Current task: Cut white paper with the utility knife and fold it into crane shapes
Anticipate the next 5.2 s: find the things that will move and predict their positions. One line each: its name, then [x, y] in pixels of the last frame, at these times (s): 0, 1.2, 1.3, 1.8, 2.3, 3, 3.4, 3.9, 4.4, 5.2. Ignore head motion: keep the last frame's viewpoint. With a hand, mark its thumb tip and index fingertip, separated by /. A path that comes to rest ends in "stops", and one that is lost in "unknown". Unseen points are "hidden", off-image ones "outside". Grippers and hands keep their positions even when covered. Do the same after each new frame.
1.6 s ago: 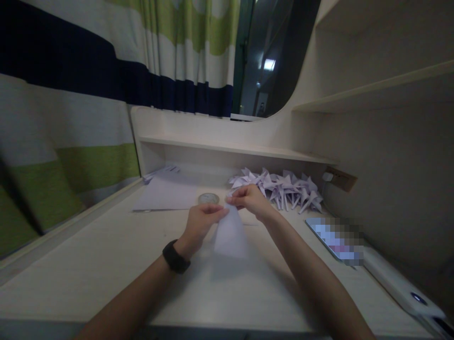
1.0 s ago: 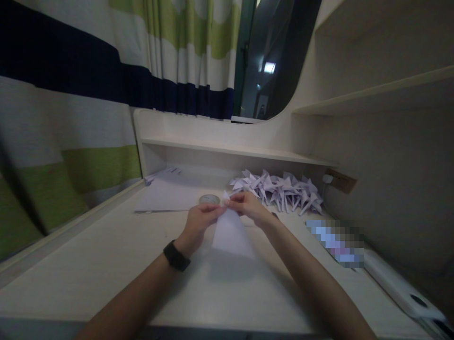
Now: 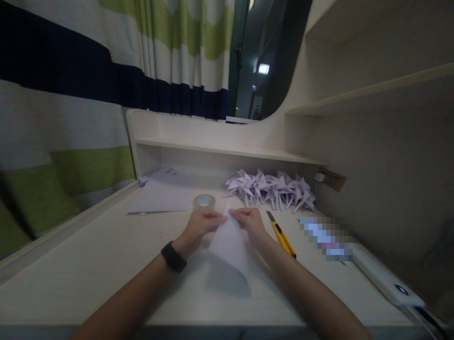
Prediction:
white square sheet of paper: [231, 246] [221, 233] [219, 234] [221, 231] [216, 230] [216, 226] [215, 224] [214, 223] stops
left hand: [229, 218]/[226, 221] [219, 210]/[217, 212] [219, 209]/[216, 212] [219, 207]/[217, 211] [221, 211]/[217, 217] [221, 215]/[218, 218] [218, 212]/[213, 217] [216, 211]/[211, 216] [216, 210]/[210, 215] [212, 209]/[207, 213]
right hand: [230, 211]/[232, 219] [224, 219]/[226, 227] [223, 220]/[226, 229] [224, 220]/[230, 229] [222, 223]/[226, 231] [223, 222]/[228, 231] [221, 227]/[228, 235] [220, 229]/[228, 235] [220, 233]/[228, 238] [221, 238]/[230, 242]

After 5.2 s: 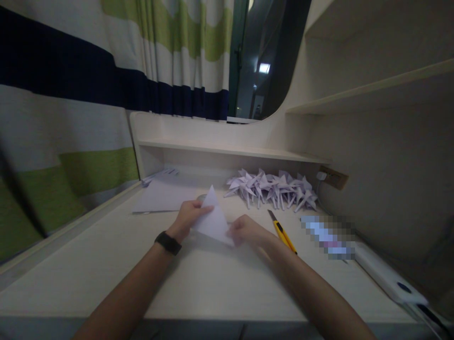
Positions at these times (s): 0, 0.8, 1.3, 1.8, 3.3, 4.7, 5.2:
white square sheet of paper: [213, 221] [208, 215] [209, 214] [207, 210] [224, 275] [239, 257] [236, 252]
left hand: [214, 208]/[209, 212] [210, 204]/[205, 208] [211, 204]/[206, 209] [205, 199]/[202, 202] [225, 258]/[220, 263] [208, 239]/[205, 246] [218, 230]/[218, 234]
right hand: [223, 236]/[232, 240] [225, 240]/[230, 242] [230, 239]/[235, 240] [231, 227]/[237, 234] unknown

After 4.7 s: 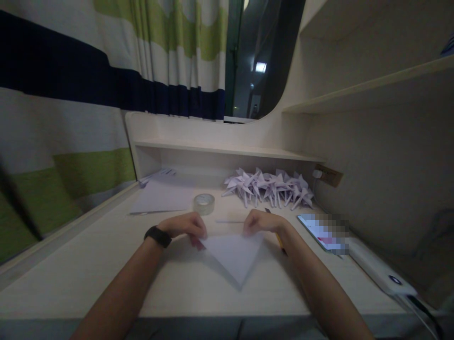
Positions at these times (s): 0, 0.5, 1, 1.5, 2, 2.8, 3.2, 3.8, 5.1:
white square sheet of paper: [236, 254] [234, 250] [236, 246] [223, 245] [225, 250] [229, 249] [226, 250] [225, 249] hidden
yellow utility knife: [279, 237] [279, 237] [279, 237] [279, 237] [279, 233] [273, 248] [270, 257] [275, 264] [274, 268]
left hand: [206, 238]/[203, 245] [216, 229]/[216, 233] [217, 233]/[212, 239] [198, 251]/[209, 247] [216, 272]/[223, 228] [223, 242]/[230, 217] [221, 236]/[227, 224] [216, 236]/[222, 225] unknown
right hand: [245, 237]/[245, 238] [245, 235]/[246, 236] [252, 232]/[252, 234] [286, 225]/[284, 229] [275, 234]/[277, 223] [277, 251]/[266, 238] [277, 258]/[264, 248] [283, 266]/[270, 254] [259, 267]/[255, 265]

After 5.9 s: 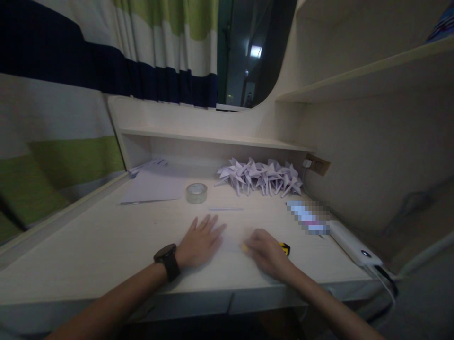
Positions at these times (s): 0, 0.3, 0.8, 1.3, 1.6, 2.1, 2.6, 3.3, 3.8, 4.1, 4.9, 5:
white square sheet of paper: [221, 240] [221, 240] [222, 241] [222, 243] [217, 240] [213, 234] [210, 232] [212, 231] [205, 248] [203, 248] [197, 249] [197, 249]
left hand: [221, 239]/[226, 226] [221, 240]/[226, 226] [222, 242]/[224, 225] [211, 249]/[209, 251] [199, 249]/[202, 256] [200, 224]/[194, 232] [200, 230]/[189, 248] [204, 239]/[210, 211] [207, 231]/[205, 219] [206, 244]/[211, 223] [210, 236]/[212, 223] [211, 232]/[212, 223]
right hand: [247, 249]/[247, 253] [247, 248]/[245, 251] [249, 250]/[245, 250] [248, 250]/[245, 250] [248, 249]/[245, 250] [249, 248]/[246, 248] [250, 246]/[246, 245] [250, 247]/[246, 245] [252, 245]/[248, 243] stops

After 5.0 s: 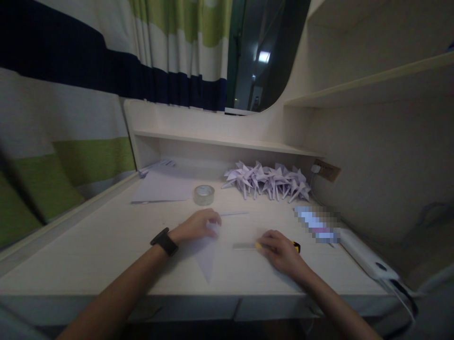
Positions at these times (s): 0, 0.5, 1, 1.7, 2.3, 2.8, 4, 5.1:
white square sheet of paper: [204, 252] [210, 248] [215, 241] [218, 245] [218, 245] stops
yellow utility knife: [269, 246] [249, 238] [246, 243] [249, 246] [252, 251] [252, 251] [251, 253] [252, 255]
left hand: [218, 235]/[219, 226] [220, 226]/[219, 222] [215, 221]/[217, 216] [221, 250]/[228, 235] [221, 252]/[227, 235] [219, 250]/[226, 234] [213, 249]/[220, 233] [213, 254]/[217, 229]
right hand: [259, 247]/[255, 244] [239, 240]/[236, 239] [234, 247]/[235, 250] [237, 249]/[235, 249] [240, 252]/[238, 254] [237, 260]/[232, 257] [239, 253]/[238, 256] [246, 257]/[243, 256]

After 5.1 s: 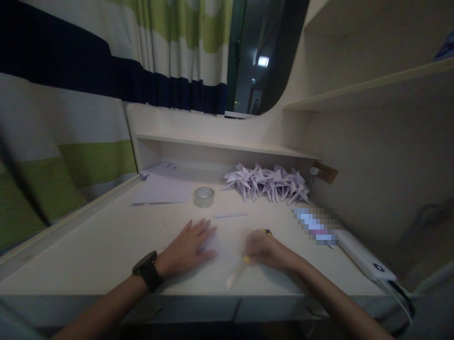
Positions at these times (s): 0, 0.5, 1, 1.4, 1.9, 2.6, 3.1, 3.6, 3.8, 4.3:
white square sheet of paper: [221, 247] [218, 248] [220, 244] [243, 223] [234, 203] [230, 222] [230, 224] [230, 211] [231, 217] [231, 212]
yellow utility knife: [251, 256] [281, 240] [281, 238] [293, 243] stops
left hand: [213, 255]/[216, 230] [208, 256]/[208, 252] [207, 244]/[219, 239] [226, 224]/[237, 216] [232, 213]/[220, 195] [225, 208]/[225, 201] [224, 210]/[224, 207] [216, 203]/[216, 201] [218, 210]/[218, 209] [215, 212]/[219, 209]
right hand: [246, 258]/[243, 257] [273, 241]/[269, 240] [273, 235]/[271, 234] [249, 205]/[234, 221] [237, 206]/[238, 217] [229, 215]/[235, 231] [240, 209]/[242, 214] [245, 212]/[245, 208] stops

